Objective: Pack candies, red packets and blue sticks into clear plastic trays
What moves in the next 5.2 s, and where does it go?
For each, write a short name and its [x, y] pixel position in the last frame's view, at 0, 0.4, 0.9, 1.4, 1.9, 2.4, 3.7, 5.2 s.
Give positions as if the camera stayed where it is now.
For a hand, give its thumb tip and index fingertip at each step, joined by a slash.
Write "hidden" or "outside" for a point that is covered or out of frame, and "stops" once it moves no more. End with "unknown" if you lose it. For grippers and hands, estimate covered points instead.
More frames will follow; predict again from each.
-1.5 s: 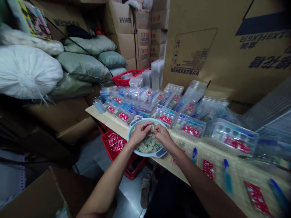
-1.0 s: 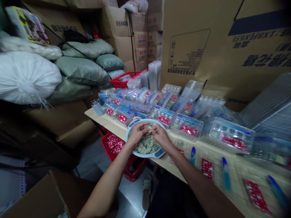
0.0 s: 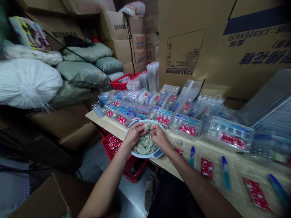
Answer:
green and beige candies: [147, 128] [148, 128] [149, 128] [147, 128] [143, 126] [144, 125] [208, 151] [209, 155]
left hand: [147, 127]/[145, 125] [147, 128]/[146, 126] [147, 129]/[147, 125] [147, 129]/[148, 124] [144, 129]/[146, 122] [147, 125]/[146, 121] [205, 146]/[207, 149] [148, 134]/[147, 131]
right hand: [152, 132]/[151, 129] [147, 134]/[148, 124] [152, 130]/[150, 130] [152, 136]/[148, 123] [152, 136]/[145, 123] [161, 143]/[154, 132] [194, 185]/[188, 165] [156, 136]/[151, 130]

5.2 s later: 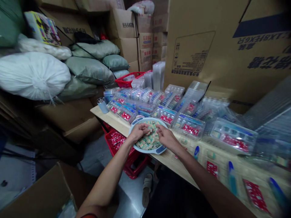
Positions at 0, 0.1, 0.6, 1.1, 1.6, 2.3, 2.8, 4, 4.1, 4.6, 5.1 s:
green and beige candies: hidden hidden hidden [149, 127] [148, 128] [150, 129] [144, 125] [144, 125] [146, 125] [211, 141] [253, 168]
left hand: [152, 131]/[150, 129] [153, 132]/[150, 129] [148, 128]/[147, 125] [150, 130]/[148, 125] [147, 127]/[146, 124] [151, 129]/[150, 126] [144, 124]/[143, 120] [144, 126]/[144, 120] [145, 125]/[145, 121] [214, 146]/[212, 140] [246, 166]/[256, 172]
right hand: [159, 133]/[154, 128] [154, 131]/[152, 127] [151, 129]/[151, 130] [149, 129]/[150, 129] [152, 127]/[153, 127] [152, 130]/[150, 127] [152, 133]/[145, 129] [158, 136]/[150, 126] [165, 144]/[156, 135] [247, 195]/[241, 177] [252, 212]/[250, 190]

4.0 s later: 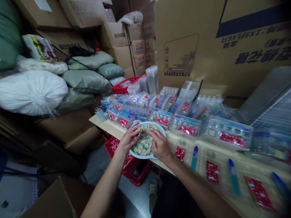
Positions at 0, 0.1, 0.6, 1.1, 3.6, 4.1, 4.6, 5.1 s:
green and beige candies: [140, 130] [141, 130] [205, 141] [253, 164] [252, 165] [252, 165] [252, 165] hidden
left hand: [140, 131]/[139, 126] [140, 130]/[140, 126] [208, 145]/[206, 139] [246, 163]/[257, 168] unknown
right hand: [153, 140]/[144, 131] [161, 148]/[150, 139] [248, 194]/[241, 175] [256, 212]/[252, 188] [180, 109]/[175, 105] outside outside [289, 208]/[286, 174]

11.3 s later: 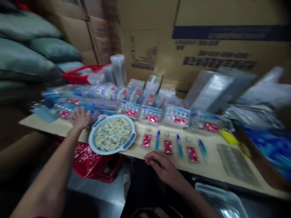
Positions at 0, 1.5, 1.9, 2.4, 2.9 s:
clear tray with red packet and blue stick: [196, 151] [175, 143] [177, 144] [166, 140] [160, 143]
green and beige candies: [189, 140] [171, 133] [172, 135] [160, 130] [152, 134]
left hand: [93, 110]/[87, 110] [158, 158]/[158, 145] [176, 150]/[174, 140] [164, 149]/[158, 133] [155, 143]/[149, 136]
right hand: [151, 162]/[146, 163] [168, 145]/[174, 135] [181, 147]/[186, 138] [175, 144]/[175, 133] [166, 145]/[169, 137]

